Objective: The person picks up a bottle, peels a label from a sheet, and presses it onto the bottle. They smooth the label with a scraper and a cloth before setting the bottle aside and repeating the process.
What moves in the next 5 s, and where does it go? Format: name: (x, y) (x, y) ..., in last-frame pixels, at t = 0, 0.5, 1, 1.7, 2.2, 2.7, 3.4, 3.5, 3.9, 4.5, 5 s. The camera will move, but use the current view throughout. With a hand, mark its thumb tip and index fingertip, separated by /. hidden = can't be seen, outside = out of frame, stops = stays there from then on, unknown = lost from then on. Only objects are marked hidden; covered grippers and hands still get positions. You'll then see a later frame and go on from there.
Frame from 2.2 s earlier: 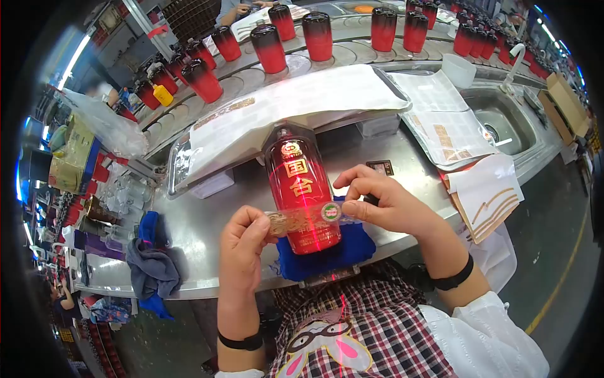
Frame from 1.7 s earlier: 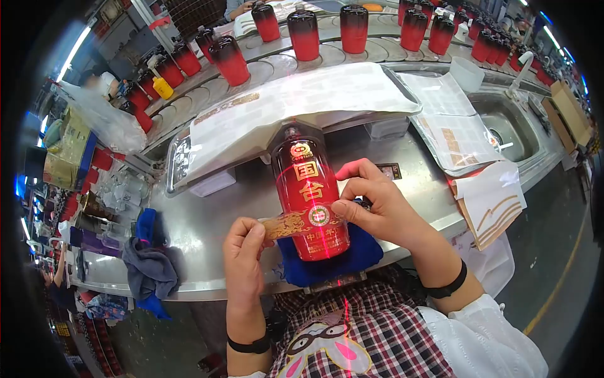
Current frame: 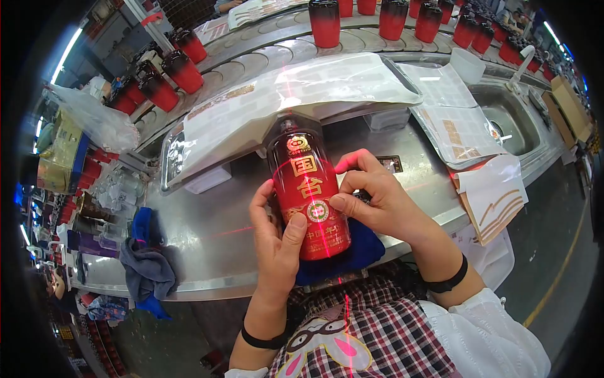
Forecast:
green scraper: (361, 197) (362, 195) (363, 195) (371, 189) (357, 219) (355, 224) (355, 225) (355, 225) (355, 225) (355, 225) (375, 216)
left hand: (301, 214)/(273, 180) (301, 214)/(273, 181) (303, 213)/(273, 181) (309, 212)/(275, 182) (323, 259)/(266, 205) (294, 219)/(271, 186) (288, 215)/(274, 184) (286, 215)/(274, 185) (277, 211)/(276, 185) (329, 254)/(279, 218) (337, 255)/(279, 203)
right hand: (332, 205)/(344, 201) (331, 206)/(345, 200) (336, 205)/(345, 199) (366, 185)/(367, 151) (354, 201)/(349, 190) (349, 209)/(349, 199) (350, 209)/(348, 200) (349, 209)/(348, 200) (350, 209)/(349, 200) (351, 210)/(351, 200) (375, 198)/(370, 185)

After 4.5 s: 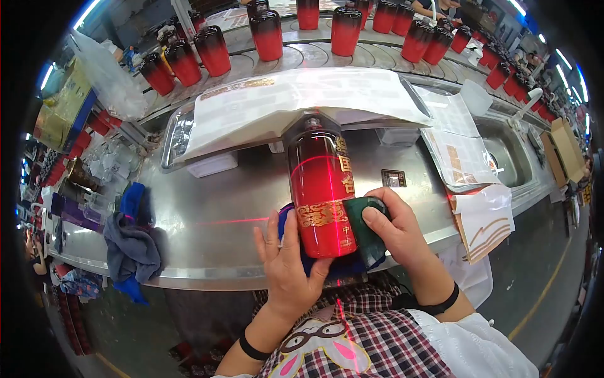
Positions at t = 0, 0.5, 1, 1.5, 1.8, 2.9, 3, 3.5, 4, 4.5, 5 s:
red and black liquor bottle: (321, 188) (325, 188) (327, 188) (326, 188) (326, 188) (331, 186) (330, 185) (333, 186) (330, 188) stops
wide gold patterned label with round emblem: (324, 214) (328, 211) (327, 213) (333, 212) (334, 212) (347, 211) (351, 209) (342, 213) (327, 214) stops
green scraper: (364, 228) (384, 221) hidden hidden hidden (377, 215) (376, 216) (368, 221) (370, 252) (342, 239) (384, 198)
left hand: (337, 254)/(293, 210) (342, 256)/(298, 194) (346, 255)/(296, 190) (346, 254)/(318, 197) (344, 254)/(321, 198) (341, 250)/(336, 204) (345, 249)/(349, 202) (346, 250)/(340, 204) (332, 250)/(308, 200) (330, 251)/(299, 199) (340, 253)/(295, 195)
right hand: (363, 213)/(362, 204) (388, 204)/(382, 191) (368, 225)/(351, 200) (365, 229)/(348, 205) (366, 228)/(349, 205) (380, 202)/(378, 189) (379, 203)/(377, 189) (369, 209)/(368, 193) (365, 243)/(366, 224) (355, 233)/(360, 221) (368, 202)/(373, 187)

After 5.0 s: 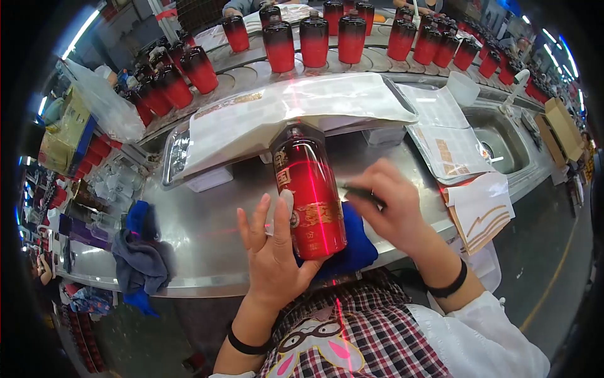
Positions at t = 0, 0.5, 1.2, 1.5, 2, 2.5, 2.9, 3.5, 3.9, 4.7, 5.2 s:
wide gold patterned label with round emblem: (312, 215) (310, 214) (310, 215) (313, 215) (314, 214) (315, 214) (309, 215) (302, 217) (315, 214) (315, 204) (319, 203)
green scraper: (363, 195) (349, 212) (341, 220) (336, 256) (321, 269) (321, 262) (341, 216) (324, 221) (354, 212) hidden hidden
right hand: (349, 200)/(352, 186) (344, 197)/(347, 185) (335, 240)/(330, 223) (331, 246)/(325, 226) (331, 256)/(325, 235) (330, 255)/(324, 238) (336, 228)/(333, 209) (318, 208)/(324, 205) (348, 198)/(347, 197) (483, 223)/(481, 212) (482, 220)/(483, 217)

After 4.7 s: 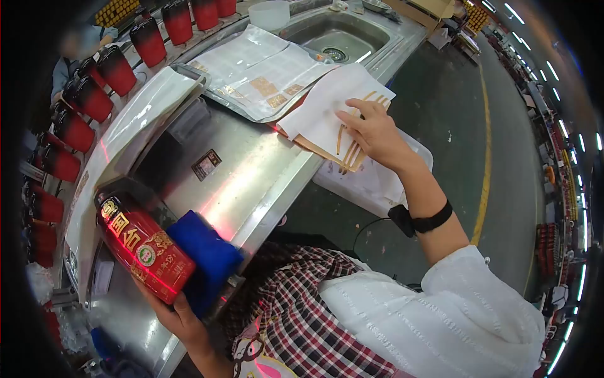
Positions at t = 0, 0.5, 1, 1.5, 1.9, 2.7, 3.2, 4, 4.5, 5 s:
red and black liquor bottle: (142, 246) (142, 244) (131, 256) (122, 267) (134, 251) stops
wide gold patterned label with round emblem: (147, 254) (148, 253) (145, 260) (138, 274) (148, 263) stops
thin gold strip label: (341, 138) (339, 140) (192, 241) (176, 304) (177, 293) (180, 286) (181, 285) (177, 291) stops
left hand: (174, 293)/(136, 271) (177, 289)/(130, 274) (179, 291)/(131, 278) (174, 313)/(170, 308) (165, 303)/(166, 301) (166, 294)/(140, 282) (163, 295)/(139, 280) (160, 298)/(139, 281) stops
right hand: (352, 130)/(343, 120) (345, 129)/(344, 125) (211, 232)/(212, 228) (181, 304)/(176, 296) (183, 288)/(184, 277) (185, 277)/(190, 267) (187, 275)/(191, 267) (181, 289)/(190, 272) stops

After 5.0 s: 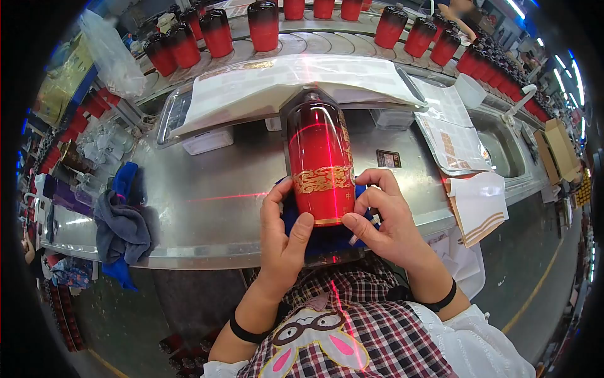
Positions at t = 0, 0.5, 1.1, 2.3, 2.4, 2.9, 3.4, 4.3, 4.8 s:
thin gold strip label: (328, 221) (343, 221) (345, 220) (336, 221) (336, 221) (329, 222) (332, 222) (323, 222) (323, 221)
left hand: (305, 213)/(291, 182) (323, 246)/(329, 242) (318, 235)/(325, 231) (320, 215)/(302, 191) (321, 216)/(303, 190) (315, 215)/(290, 187) (318, 214)/(292, 184) (300, 212)/(288, 187) (309, 214)/(289, 185)
right hand: (343, 221)/(361, 217) (357, 215)/(364, 215) (365, 224)/(372, 218) (349, 221)/(363, 214) (347, 223)/(363, 214) (343, 220)/(359, 214) stops

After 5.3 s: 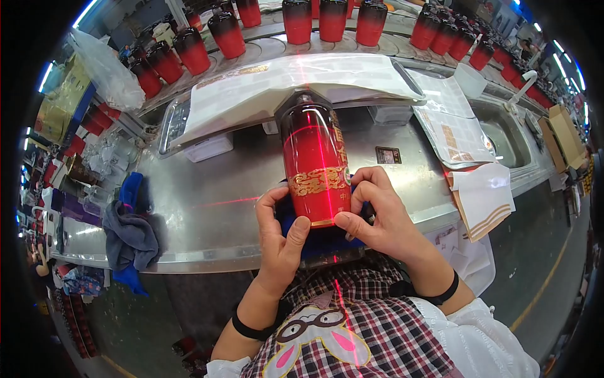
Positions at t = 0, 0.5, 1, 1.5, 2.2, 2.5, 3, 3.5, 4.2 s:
thin gold strip label: (323, 222) (333, 221) (353, 219) (351, 217) (357, 217) (357, 216) (357, 215) (356, 215) (348, 217)
left hand: (306, 217)/(286, 189) (315, 241)/(318, 239) (322, 247)/(331, 246) (322, 245)/(331, 244) (323, 242)/(332, 244) (326, 239)/(339, 242) (330, 241)/(342, 241) (326, 241)/(342, 239) (323, 248)/(335, 244)
right hand: (335, 222)/(359, 213) (346, 229)/(362, 216) (372, 226)/(377, 221) (369, 221)/(380, 220) (378, 220)/(384, 216) (375, 218)/(380, 216) (370, 216)/(381, 216) (368, 214)/(373, 213) (367, 216)/(373, 213)

